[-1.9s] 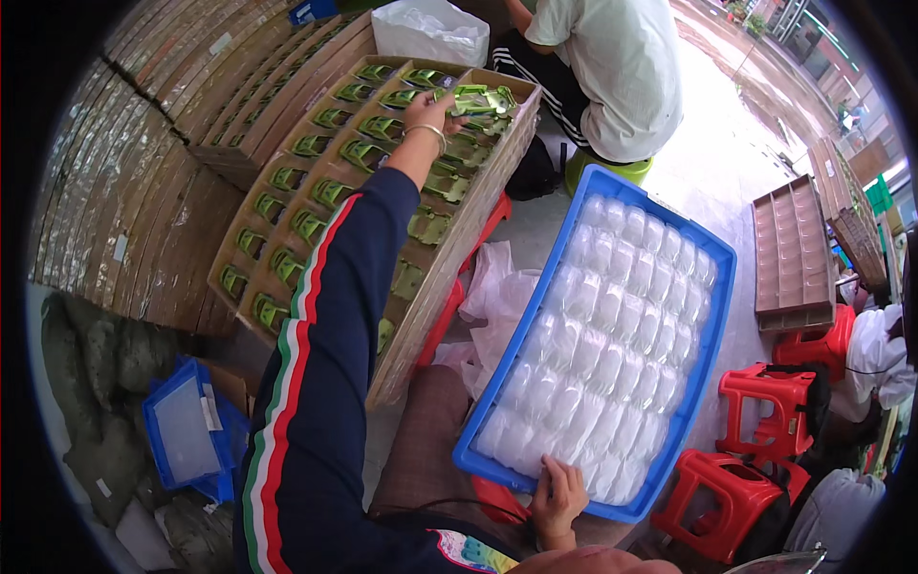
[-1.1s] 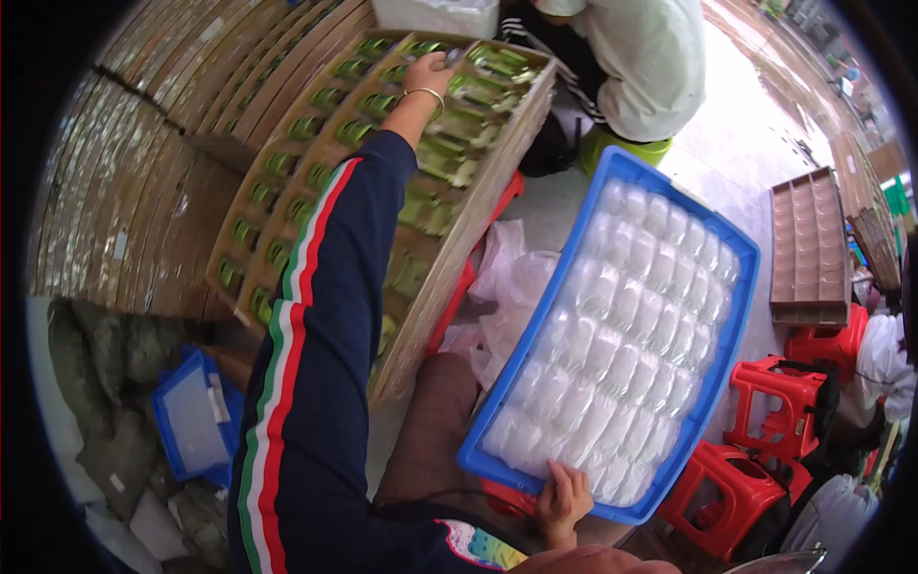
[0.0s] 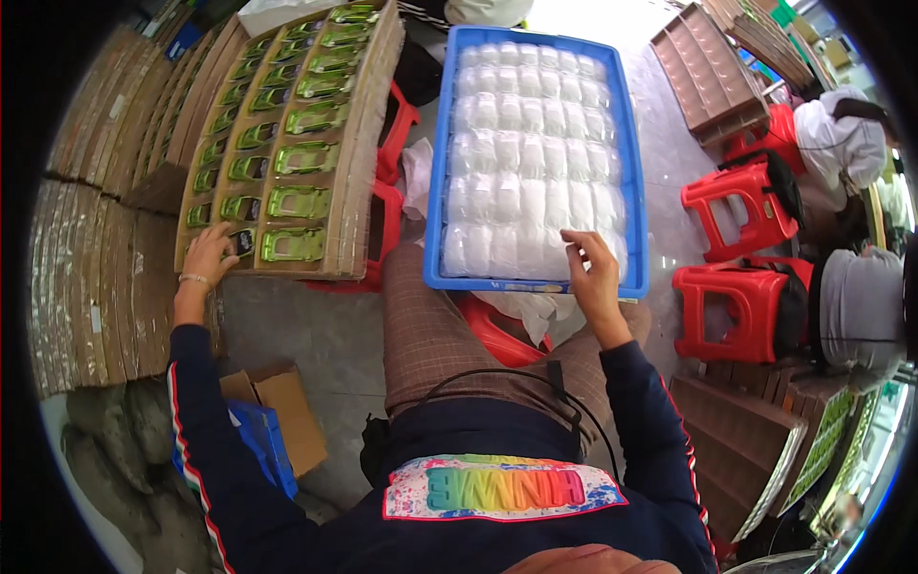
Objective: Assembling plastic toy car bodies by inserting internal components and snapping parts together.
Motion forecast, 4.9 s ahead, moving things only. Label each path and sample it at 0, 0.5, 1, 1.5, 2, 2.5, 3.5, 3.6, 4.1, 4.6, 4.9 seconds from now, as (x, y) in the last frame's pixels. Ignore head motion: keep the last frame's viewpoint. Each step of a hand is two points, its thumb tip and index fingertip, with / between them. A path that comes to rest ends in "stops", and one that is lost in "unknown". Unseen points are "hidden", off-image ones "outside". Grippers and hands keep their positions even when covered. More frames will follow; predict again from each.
green toy car body: (237, 243) (248, 225) (450, 248) (450, 246) (474, 250) (480, 255) (480, 255) (480, 255) (488, 239) (492, 228) (479, 217)
clear plastic window insert: hidden hidden hidden (535, 194) (491, 254) (482, 267) (479, 262) (479, 262) (486, 248) (491, 236) (476, 222)
left hand: (230, 264)/(225, 255) (228, 226)/(235, 214) (425, 223)/(460, 211) (426, 219)/(462, 213) (449, 219)/(483, 215) (453, 224)/(490, 221) (453, 223)/(491, 221) (452, 224)/(490, 223) (464, 216)/(489, 216) (472, 209)/(491, 206) (474, 220)/(477, 193)
right hand: (573, 246)/(567, 234) (512, 210)/(530, 197) (500, 197)/(518, 172) (530, 205)/(532, 193) (508, 266)/(515, 252) (503, 299)/(489, 277) (497, 302)/(485, 276) (496, 304)/(484, 278) (497, 292)/(486, 275) (497, 285)/(484, 255) (506, 274)/(480, 244)

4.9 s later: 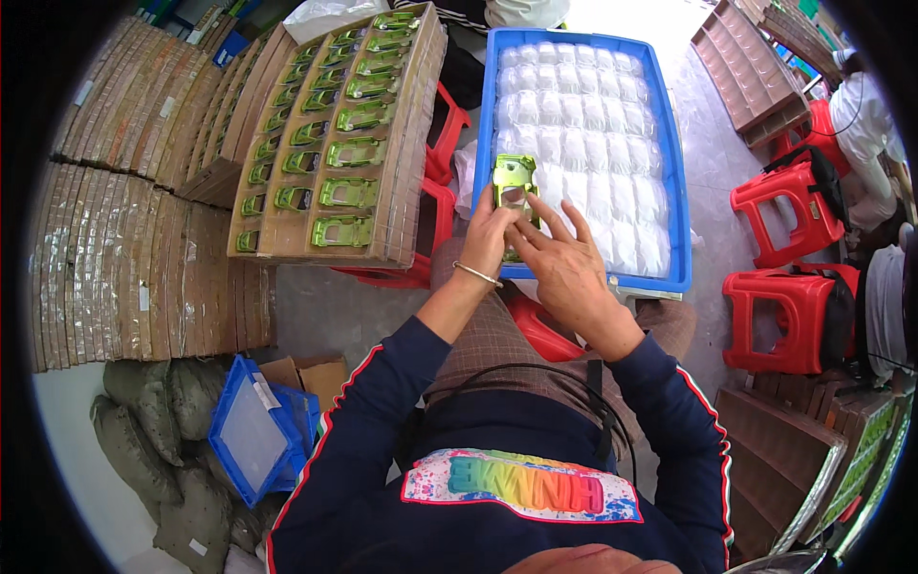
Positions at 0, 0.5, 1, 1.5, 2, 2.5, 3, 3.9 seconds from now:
green toy car body: (515, 201) (536, 216) (548, 222) (546, 217) (548, 222) (543, 224) (541, 223) (533, 226)
clear plastic window insert: (515, 208) (535, 218) (544, 222) (543, 219) (545, 224) stops
left hand: (513, 207)/(517, 183) (520, 223)/(513, 171) (531, 224)/(524, 176) (531, 230)/(528, 193) (537, 234)/(533, 203) (538, 226)/(537, 207) (540, 226)/(539, 205) (532, 239)/(530, 211)
right hand: (544, 259)/(518, 229) (536, 238)/(540, 216) (542, 239)/(546, 225) (546, 237)/(548, 218) (549, 241)/(552, 224) (548, 242)/(554, 227) (549, 242)/(554, 223) (544, 243)/(547, 227)

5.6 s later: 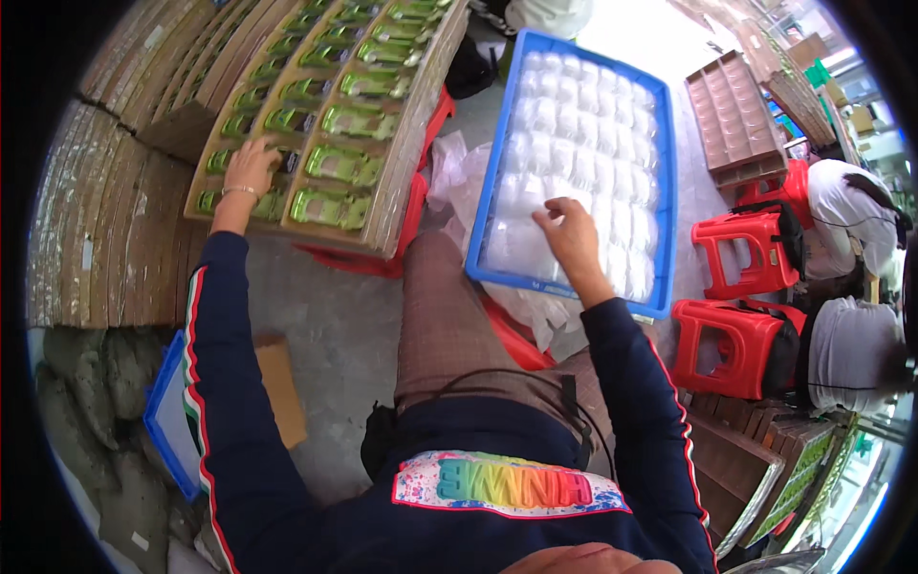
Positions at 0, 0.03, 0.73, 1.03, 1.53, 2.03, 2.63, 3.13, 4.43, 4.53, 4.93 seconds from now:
green toy car body: (278, 161) (277, 160) (254, 139) (425, 170) (528, 235) (531, 236) (534, 238) (539, 235) (546, 212) (557, 215) (568, 231)
clear plastic window insert: hidden hidden hidden (565, 222) (526, 251) (522, 250) (527, 246) (526, 241) (531, 217) (532, 217) (545, 226)
left hand: (264, 174)/(274, 162) (264, 173)/(274, 163) (263, 150)/(251, 156) (388, 158)/(405, 137) (488, 192)/(531, 194) unknown
right hand: (538, 217)/(550, 208) (536, 213)/(549, 203) (521, 204)/(533, 187) (560, 222)/(558, 216) (549, 278)/(545, 261) (540, 289)/(531, 268) (544, 284)/(537, 266) (539, 282)/(530, 264) (546, 266)/(525, 236) (558, 265)/(532, 236) (549, 249)/(556, 225)

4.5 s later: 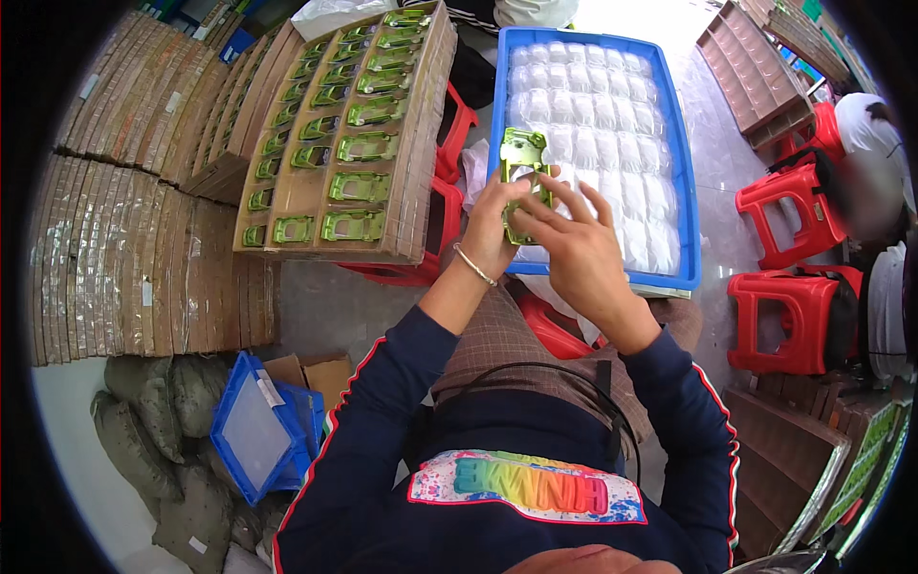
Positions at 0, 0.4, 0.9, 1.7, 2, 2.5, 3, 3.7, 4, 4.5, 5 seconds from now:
green toy car body: (525, 184) (543, 197) (553, 204) (547, 208) (547, 206) (551, 210) (556, 212) (560, 200) (490, 193) (300, 188) (318, 192)
clear plastic window insert: (524, 195) (541, 203) (548, 210) (547, 210) (547, 208) (552, 212) (555, 215) hidden hidden hidden hidden
left hand: (520, 183)/(537, 159) (534, 203)/(521, 157) (535, 213)/(535, 165) (546, 213)/(533, 176) (546, 210)/(536, 178) (543, 220)/(540, 189) (545, 219)/(542, 193) (552, 212)/(538, 191) (476, 202)/(467, 172) (287, 190)/(295, 179) (309, 179)/(318, 170)
right hand: (556, 238)/(523, 213) (547, 224)/(553, 199) (548, 227)/(553, 214) (553, 229)/(563, 217) (554, 227)/(565, 214) (556, 229)/(559, 216) (558, 230)/(566, 224) (561, 219)/(567, 217) (513, 232)/(523, 188) (592, 238)/(600, 212) (597, 224)/(601, 206)

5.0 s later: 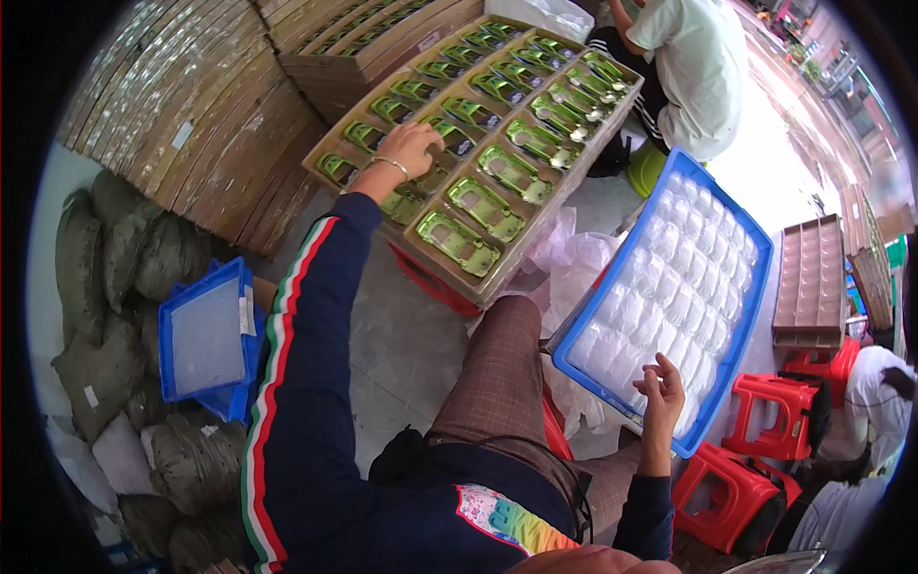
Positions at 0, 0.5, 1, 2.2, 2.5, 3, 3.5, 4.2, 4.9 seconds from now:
green toy car body: (452, 138) (450, 128) (459, 126) (569, 321) (572, 320) (603, 339) (607, 350) (610, 349) (625, 344)
clear plastic window insert: hidden hidden hidden (611, 285) (641, 302) (596, 360) (606, 359) (605, 358) (613, 345)
left hand: (424, 152)/(437, 150) (421, 140)/(426, 131) (441, 133)/(437, 126) (540, 292)/(564, 294) (548, 290)/(575, 297) (579, 298)/(611, 311) (585, 308)/(617, 321) (589, 308)/(617, 321) (608, 306)/(624, 318)
right hand: (653, 372)/(661, 356) (673, 326)/(676, 317) (674, 309)/(688, 289) (600, 292)/(617, 283) (649, 303)/(641, 297) (595, 389)/(601, 372) (599, 393)/(601, 374) (598, 393)/(602, 381) (602, 383)/(602, 362)

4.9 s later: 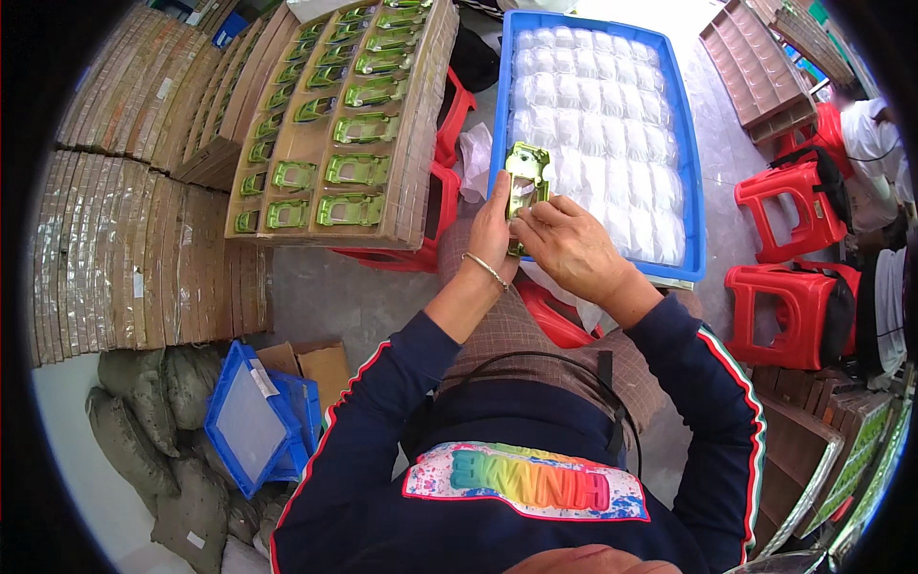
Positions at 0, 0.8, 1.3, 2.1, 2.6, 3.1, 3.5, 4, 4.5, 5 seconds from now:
green toy car body: (525, 195) (525, 183) (529, 185) (531, 179) (537, 170) (537, 160) (528, 151) (515, 151) (511, 147) (514, 138)
clear plastic window insert: (522, 205) (523, 191) (528, 193) (530, 189) (535, 181) (533, 180) (526, 170) (513, 164) (512, 160) (515, 150)
left hand: (497, 174)/(528, 176) (490, 162)/(536, 163) (496, 161)/(537, 165) (499, 154)/(538, 161) (502, 142)/(542, 148) (501, 138)/(539, 141) (492, 131)/(532, 134) (476, 130)/(513, 127) (474, 130)/(517, 125) (508, 125)/(504, 105)
right hand: (536, 247)/(522, 227) (540, 239)/(531, 216) (540, 241)/(531, 221) (541, 234)/(532, 212) (542, 227)/(527, 205) (544, 228)/(525, 199) (534, 219)/(518, 191) (533, 212)/(518, 191) (536, 214)/(519, 189) (530, 207)/(528, 197)

